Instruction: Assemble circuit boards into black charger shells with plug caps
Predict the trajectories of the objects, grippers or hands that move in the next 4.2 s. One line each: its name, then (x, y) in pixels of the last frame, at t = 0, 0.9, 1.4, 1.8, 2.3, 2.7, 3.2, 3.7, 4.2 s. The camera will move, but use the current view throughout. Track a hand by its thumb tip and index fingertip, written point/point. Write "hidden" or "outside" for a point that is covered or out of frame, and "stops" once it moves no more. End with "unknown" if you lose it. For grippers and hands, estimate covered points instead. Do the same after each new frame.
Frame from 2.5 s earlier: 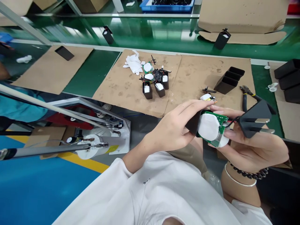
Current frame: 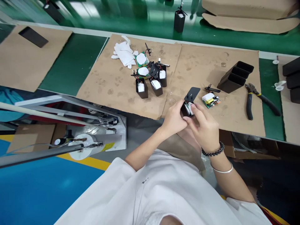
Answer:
black charger shell: (187, 109) (196, 104) (193, 103) (209, 111) (220, 114) (186, 118) (186, 127) (188, 131) (187, 131)
green circuit board with plug cap: (189, 109) (204, 108) (196, 104) (206, 99) (213, 99) (186, 115) (187, 124) (190, 126) (190, 126)
black and yellow pliers: (255, 97) (255, 97) (255, 97) (255, 97) (255, 97) (255, 97) (255, 97) (243, 118) (217, 160)
left hand: (188, 117)/(190, 102) (177, 103)/(175, 99) (178, 102)/(175, 98) (179, 103)/(176, 99) (178, 104)/(175, 100) (195, 127)/(190, 112) (196, 137)/(191, 118) (185, 136)/(195, 121) (181, 136)/(193, 122)
right hand: (185, 117)/(189, 104) (194, 112)/(194, 106) (193, 109)/(191, 107) (223, 110)/(215, 109) (223, 117)/(209, 115) (202, 128)/(208, 114) (250, 107)/(262, 96) unknown

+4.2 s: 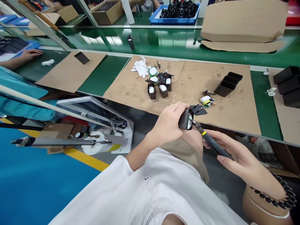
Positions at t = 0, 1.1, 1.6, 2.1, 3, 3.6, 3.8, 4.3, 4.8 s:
black charger shell: (185, 119) (165, 158) (165, 155) (131, 105) (158, 106) (144, 102) (143, 101) (163, 104) (184, 95)
green circuit board with plug cap: (190, 121) (176, 160) (172, 161) (220, 117) (182, 83) stops
black and yellow pliers: (206, 136) hidden (195, 166) (257, 136) (251, 104) (251, 109) stops
left hand: (181, 124)/(189, 112) (156, 156)/(163, 148) (152, 172)/(165, 162) (142, 118)/(146, 112) (164, 106)/(160, 100) (153, 100)/(149, 98) (153, 99)/(150, 98) (174, 106)/(170, 95) (193, 99)/(186, 89)

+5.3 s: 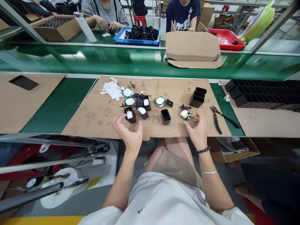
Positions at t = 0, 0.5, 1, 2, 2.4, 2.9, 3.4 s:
green circuit board with plug cap: (160, 101) (160, 101) (160, 101) (160, 101) (160, 101) (165, 98) (122, 92)
green circuit board with plug cap: (186, 115) (202, 114) (214, 122) (206, 150) (199, 138) (193, 117) (189, 119)
left hand: (141, 123)/(129, 117) (151, 126)/(143, 120) (158, 127)/(153, 118) (209, 141)/(197, 139) (185, 126)/(181, 125) (163, 103)/(165, 96) (125, 96)/(122, 89)
right hand: (185, 121)/(192, 114) (208, 112)/(190, 110) (226, 122)/(203, 113) (214, 157)/(213, 142) (205, 143)/(206, 131) (192, 119)/(193, 113) (189, 122)/(189, 114)

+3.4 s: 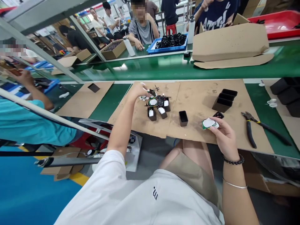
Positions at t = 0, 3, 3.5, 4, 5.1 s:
black charger shell: (183, 118) (189, 148) (187, 146) (186, 146) (189, 126)
green circuit board with plug cap: (149, 94) (145, 103) stops
green circuit board with plug cap: (210, 124) (207, 160) hidden hidden (195, 128)
left hand: (151, 97)/(149, 91) (198, 167)/(188, 136) (196, 165)/(187, 136) (194, 164)/(187, 138) (196, 129)/(193, 119)
right hand: (209, 127)/(210, 119) (189, 163)/(223, 159) unknown

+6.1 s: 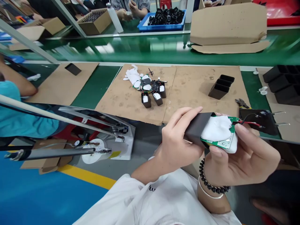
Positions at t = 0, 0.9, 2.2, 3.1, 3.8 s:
black charger shell: (197, 128) (173, 125) (176, 130) stops
green circuit board with plug cap: (220, 132) (201, 131) (199, 133) (200, 132) (199, 130)
left hand: (201, 131)/(205, 111) (182, 127)/(178, 112) (187, 132)/(185, 118) (186, 131)/(186, 117) (184, 132)/(186, 118)
right hand: (203, 144)/(247, 132) (186, 141)/(218, 131) (187, 141)/(218, 130) (189, 143)/(219, 129) (191, 140)/(215, 128)

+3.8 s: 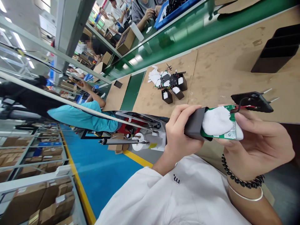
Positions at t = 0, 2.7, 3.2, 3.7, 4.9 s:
black charger shell: (195, 124) (190, 111) (192, 117) (195, 119) (194, 122)
green circuit board with plug cap: (220, 122) hidden (214, 120) (218, 123) (212, 128)
left hand: (204, 126)/(204, 110) (198, 113)/(192, 104) (210, 120)/(199, 105) (213, 123)/(204, 108) (209, 125)/(203, 110)

